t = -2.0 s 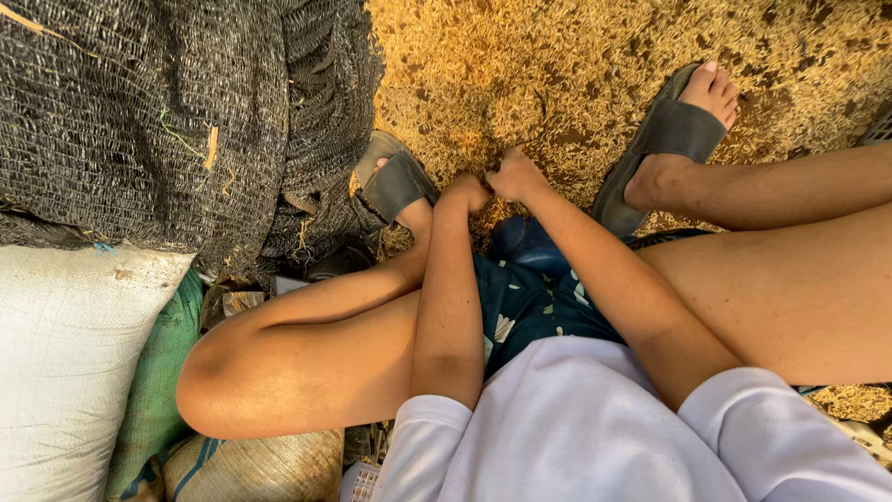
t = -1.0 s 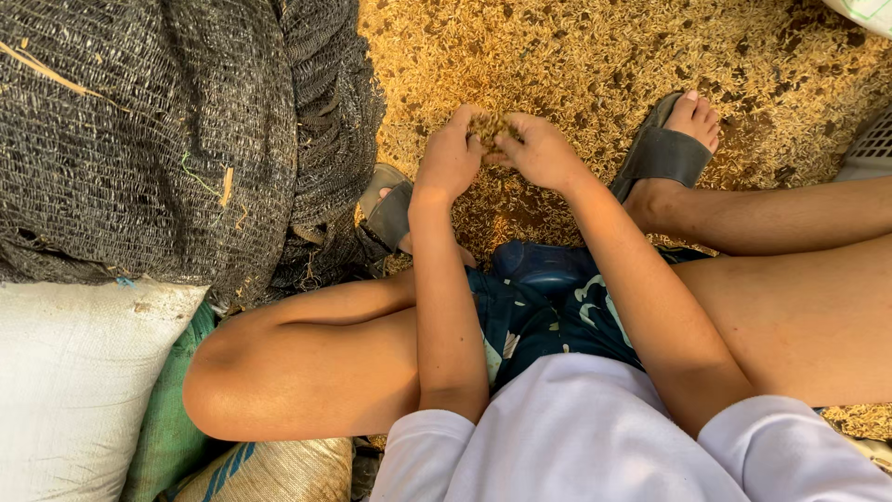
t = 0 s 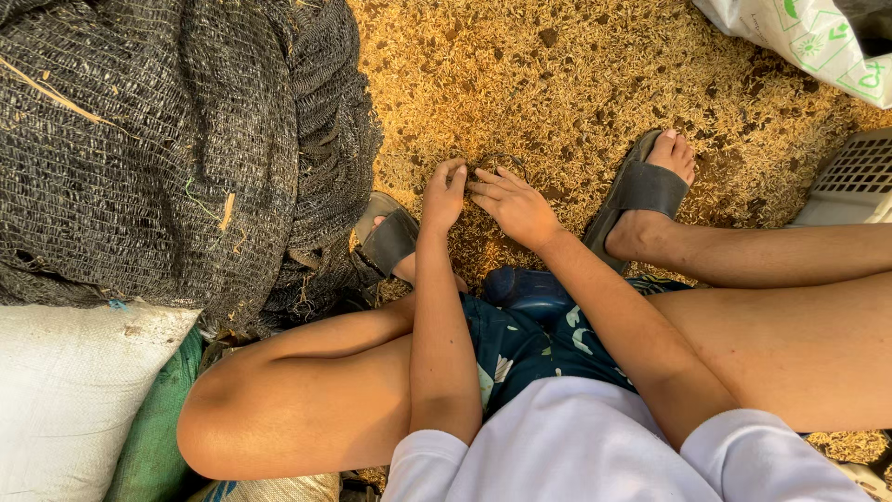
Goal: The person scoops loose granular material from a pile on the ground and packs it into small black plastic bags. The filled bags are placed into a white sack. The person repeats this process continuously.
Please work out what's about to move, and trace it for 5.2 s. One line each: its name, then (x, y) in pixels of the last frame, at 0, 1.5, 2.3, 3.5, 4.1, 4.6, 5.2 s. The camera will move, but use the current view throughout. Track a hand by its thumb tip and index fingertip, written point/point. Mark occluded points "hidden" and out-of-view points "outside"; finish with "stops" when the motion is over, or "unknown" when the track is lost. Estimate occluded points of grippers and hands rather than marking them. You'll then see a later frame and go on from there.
small black bag filled with husk mix: (474, 181) (491, 176) (540, 122) outside outside outside outside
left hand: (463, 169)/(461, 163) (480, 158)/(483, 151) (488, 111)/(485, 98) (487, 164)/(458, 156) (508, 183)/(482, 171) (527, 180)/(496, 164) (540, 172)/(518, 157)
right hand: (490, 209)/(475, 197) (491, 203)/(506, 145) (534, 127)/(553, 112) outside outside outside (779, 78)/(784, 70)

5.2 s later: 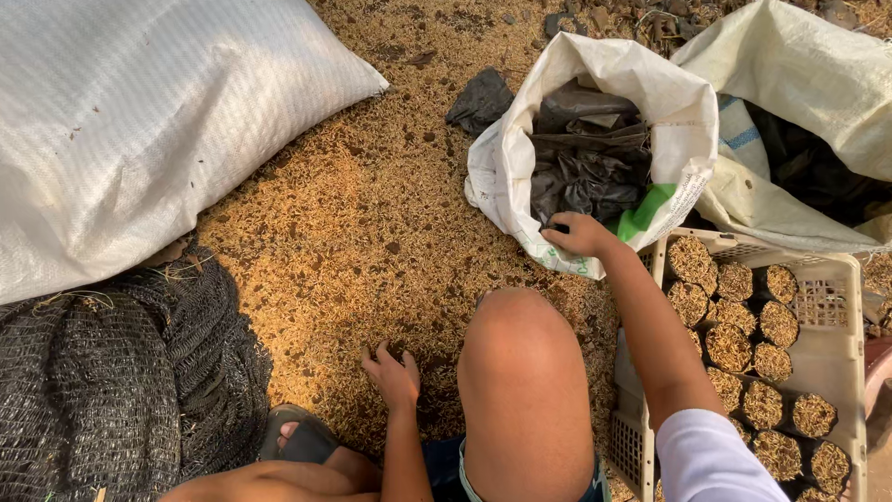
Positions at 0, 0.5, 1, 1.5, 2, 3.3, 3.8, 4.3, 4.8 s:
empty dusty black plastic bag: hidden hidden hidden (579, 121) (370, 279) (345, 290) (338, 290) (366, 299) (364, 299)
left hand: (405, 350)/(383, 342) (400, 355)/(378, 343) (391, 358)/(366, 346) (389, 313)/(370, 299) (367, 301)/(342, 287) (355, 281)/(368, 273) (330, 289)/(348, 272) (333, 302)/(350, 290) (336, 298)/(357, 301)
right hand: (549, 232)/(552, 224) (579, 197)/(606, 142) (605, 178)/(625, 141) (623, 107)/(614, 91) (370, 260)/(340, 209) (390, 339)/(334, 342) (392, 326)/(371, 325) (397, 291)/(379, 290) (395, 298)/(386, 289)

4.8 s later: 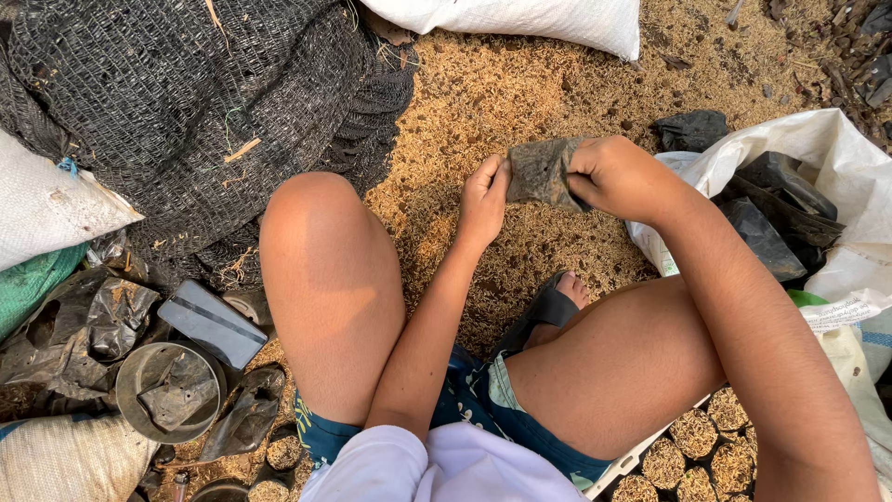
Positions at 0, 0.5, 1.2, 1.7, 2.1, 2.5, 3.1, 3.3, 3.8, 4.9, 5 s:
empty dusty black plastic bag: (544, 173) (544, 173) (557, 186) (478, 176) (485, 177) (487, 189) stops
left hand: (513, 162)/(517, 180) (502, 164)/(512, 156) (485, 152)/(492, 139) (465, 189)/(458, 184) (484, 215)/(463, 187) (472, 223)/(457, 184) (421, 217)/(406, 201) (419, 213)/(406, 196) (379, 222)/(358, 215) (413, 220)/(371, 221) (412, 221)/(372, 220)
right hand: (574, 187)/(573, 177) (574, 198)/(570, 171) (598, 169)/(608, 162) (496, 175)/(507, 172) (502, 179)/(509, 170) (531, 181)/(523, 177) (530, 194)/(525, 180) (522, 185)/(517, 176) (457, 151)/(452, 134) (405, 170)/(414, 182) (394, 177)/(407, 186)

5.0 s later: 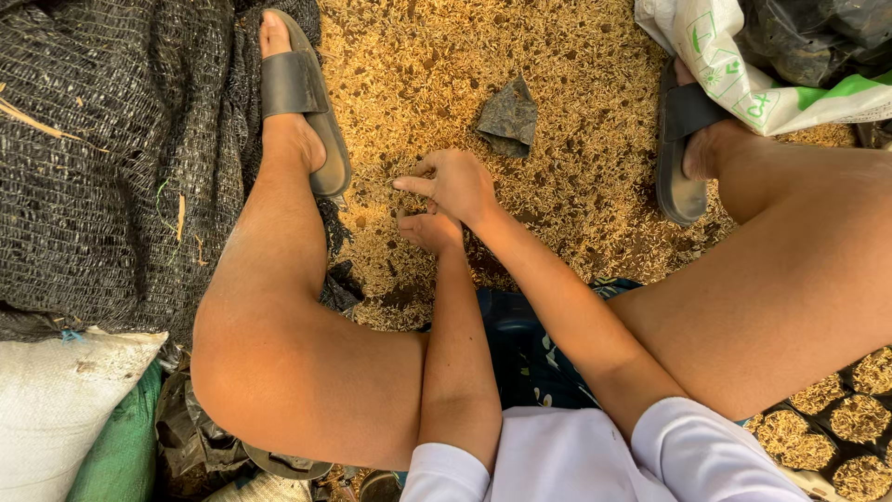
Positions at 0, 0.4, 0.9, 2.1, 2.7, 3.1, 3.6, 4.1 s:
empty dusty black plastic bag: (507, 119) (520, 103) (607, 183) (616, 201) stops
left hand: (441, 193)/(401, 213) (429, 209)/(389, 218) (379, 204)/(346, 225) (438, 158)/(417, 136) (414, 120)/(387, 94) (464, 85)/(421, 46) (404, 3)/outside outside/(398, 10)
right hand: (397, 187)/(416, 181) (497, 142)/(506, 127) (604, 149)/(613, 157) (543, 121)/(544, 113) (558, 15)/(553, 20) (538, 48)/(540, 56) outside outside

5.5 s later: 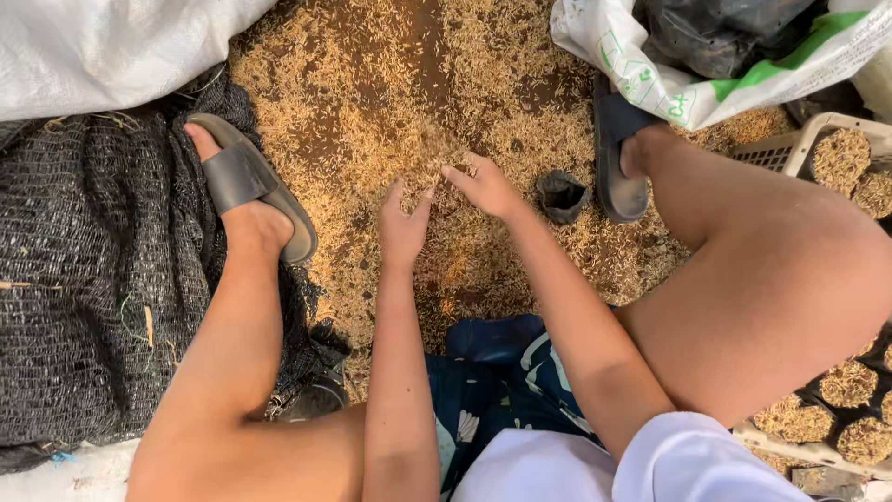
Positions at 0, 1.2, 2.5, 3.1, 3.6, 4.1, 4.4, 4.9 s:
left hand: (429, 192)/(399, 177) (413, 219)/(398, 219) (466, 244)/(411, 221) (456, 190)/(457, 184) (431, 188)/(451, 188) (425, 207)/(434, 194) (426, 213)/(432, 199) (426, 225)/(425, 216)
right hand: (444, 172)/(443, 165) (443, 239)/(442, 217) (476, 169)/(492, 154) (463, 197)/(460, 198) (455, 203)/(438, 199) (455, 213)/(436, 205) (451, 227)/(439, 204) (467, 260)/(484, 264)

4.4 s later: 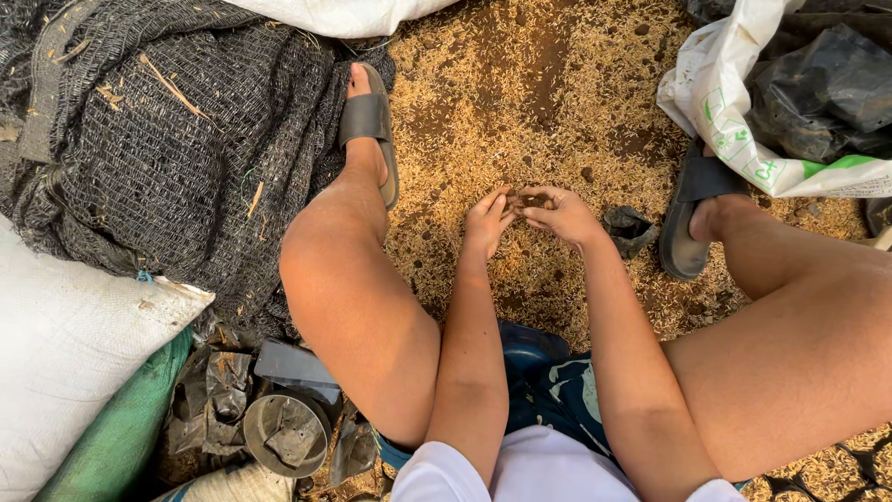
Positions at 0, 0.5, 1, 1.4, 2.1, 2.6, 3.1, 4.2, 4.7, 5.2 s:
left hand: (501, 198)/(509, 190) (493, 215)/(493, 210) (491, 197)/(492, 187) (502, 182)/(498, 171) (482, 161)/(457, 154) (489, 168)/(479, 172) (505, 159)/(513, 157) (446, 176)/(461, 166) (439, 236)/(399, 237) (473, 216)/(455, 205)
right hand: (525, 207)/(519, 188) (524, 249)/(536, 261) (556, 198)/(536, 198) (592, 150)/(585, 143) (497, 156)/(505, 145) (519, 147)/(512, 155) (544, 163)/(541, 149) (524, 158)/(522, 150) (542, 243)/(553, 250) (534, 255)/(556, 248)

